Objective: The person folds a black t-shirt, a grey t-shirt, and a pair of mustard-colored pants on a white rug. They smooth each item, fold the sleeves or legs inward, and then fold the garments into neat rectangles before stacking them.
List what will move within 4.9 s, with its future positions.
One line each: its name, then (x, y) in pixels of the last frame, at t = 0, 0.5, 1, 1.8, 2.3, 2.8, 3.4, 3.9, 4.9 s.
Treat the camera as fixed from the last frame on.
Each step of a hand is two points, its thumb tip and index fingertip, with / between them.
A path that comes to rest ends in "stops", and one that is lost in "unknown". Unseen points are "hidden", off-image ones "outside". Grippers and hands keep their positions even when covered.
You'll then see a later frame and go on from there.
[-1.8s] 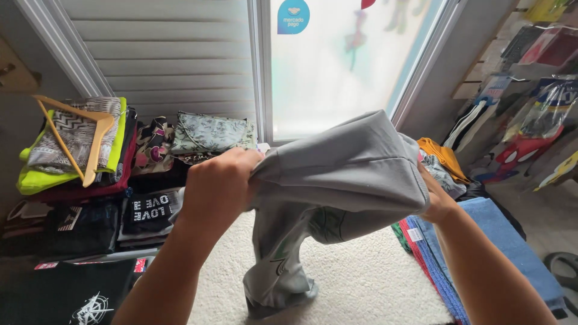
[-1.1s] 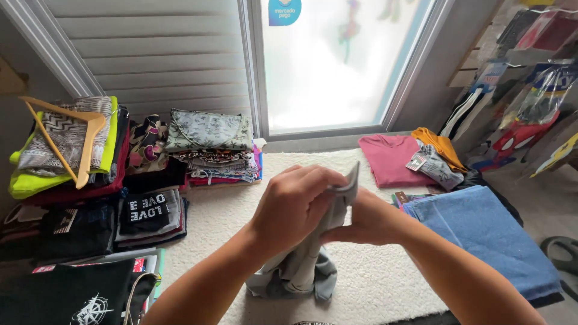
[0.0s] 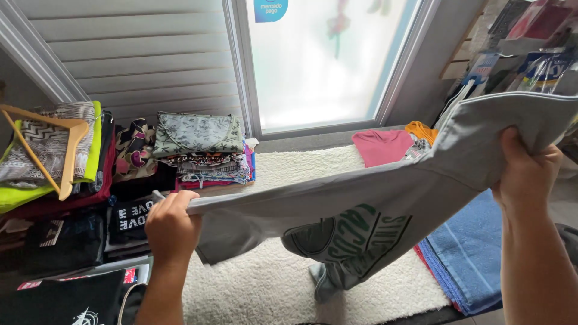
grey t-shirt with green print: (348, 212) (307, 279) (305, 281) (316, 171) (302, 245) (299, 261) (301, 265) (299, 266) (303, 274)
left hand: (203, 196)/(198, 202) (207, 320)/(203, 310) (190, 312)/(186, 314) (157, 241)/(160, 235) outside/(187, 324) outside outside outside outside
right hand: (507, 129)/(512, 128) (392, 306)/(394, 296) (360, 258)/(359, 256) (465, 196)/(459, 187) (412, 315)/(406, 312) outside (411, 280)/(420, 285) (425, 284)/(427, 295) (432, 324)/outside

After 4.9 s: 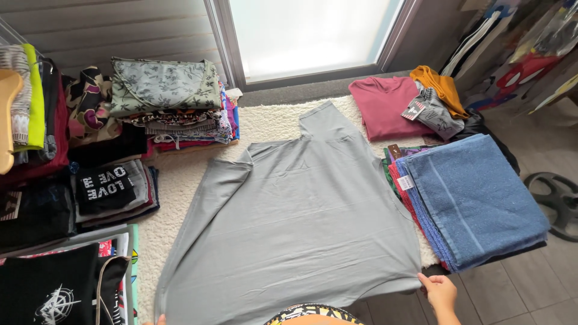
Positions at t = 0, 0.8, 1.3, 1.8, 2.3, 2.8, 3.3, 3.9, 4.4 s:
grey t-shirt with green print: (294, 230) (296, 204) (293, 207) (279, 190) (281, 196) (278, 189) (278, 186) (281, 208) (282, 214)
left hand: (162, 290)/(149, 306) (201, 199)/(188, 215) (209, 172)/(204, 177) (165, 162)/(161, 168) (168, 164)/(159, 166) (167, 159)/(156, 153) (283, 218)/(270, 188) (238, 242)/(214, 225) (200, 281)/(175, 268)
right hand: (418, 273)/(425, 281) (377, 158)/(380, 162) (366, 146)/(371, 148) (370, 136)/(373, 141) (370, 138)/(375, 142) (369, 139)/(376, 140) (287, 211)/(290, 185) (332, 222)/(343, 196) (362, 251)/(375, 227)

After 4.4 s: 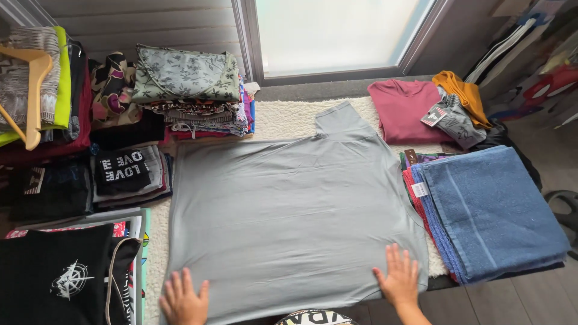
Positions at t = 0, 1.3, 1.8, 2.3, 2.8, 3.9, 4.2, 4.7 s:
grey t-shirt with green print: (294, 221) (294, 233) (296, 225) (289, 205) (284, 202) stops
right hand: (373, 268)/(389, 244) outside (438, 305)/(433, 306) (421, 208)/(421, 215) (385, 179)/(385, 183) (390, 188)/(391, 193) (388, 188)/(392, 198) (408, 226)/(415, 235)

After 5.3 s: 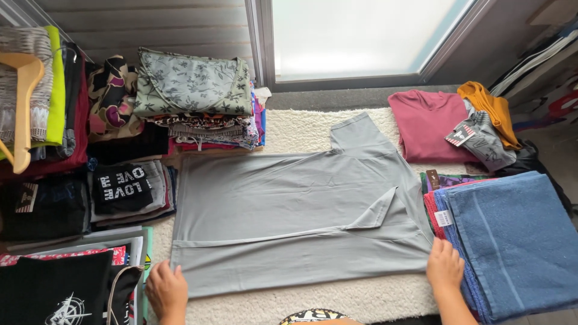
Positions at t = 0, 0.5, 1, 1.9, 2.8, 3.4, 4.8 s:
left hand: (179, 267)/(168, 260) (197, 254)/(194, 250) (274, 270)/(276, 251) (216, 274)/(196, 251) (216, 272)/(196, 249) (216, 270)/(197, 248) (280, 281)/(271, 251)
right hand: (435, 250)/(436, 240) (341, 259)/(335, 242) (341, 261)/(340, 237) (383, 225)/(376, 200) (378, 263)/(377, 258) (374, 273)/(376, 269) (356, 250)/(387, 226)

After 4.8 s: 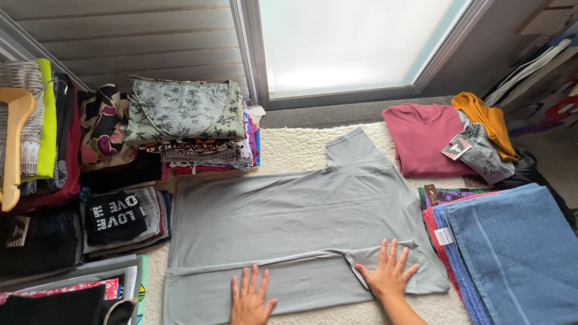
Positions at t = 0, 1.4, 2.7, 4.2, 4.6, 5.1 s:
grey t-shirt with green print: (298, 242) (296, 227) (298, 266) (300, 264) (298, 259) (298, 258)
left hand: (277, 300)/(267, 270) (187, 187)/(189, 188) (175, 284)/(179, 274) (177, 235)/(170, 242) (224, 249)/(212, 231) (199, 247)/(194, 235)
right hand: (355, 264)/(386, 239) (367, 141)/(364, 140) (418, 291)/(410, 287) (413, 203)/(423, 202) (354, 237)/(369, 211) (345, 248)/(348, 231)

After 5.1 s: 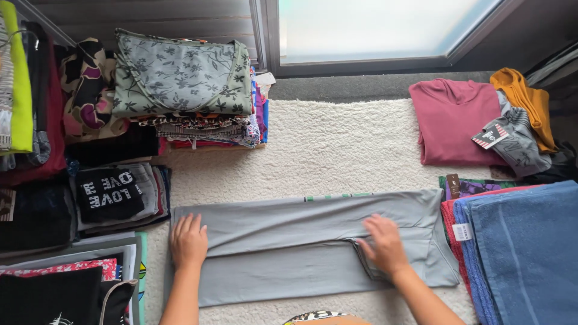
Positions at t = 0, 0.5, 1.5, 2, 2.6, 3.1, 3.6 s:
left hand: (204, 228)/(199, 215) (208, 232)/(205, 218) (228, 255)/(222, 250) (262, 244)/(267, 231) (213, 253)/(182, 247) (275, 240)/(270, 215) (212, 223)/(186, 207)
right hand: (358, 240)/(363, 223) (327, 240)/(322, 242) (327, 240)/(340, 206) stops

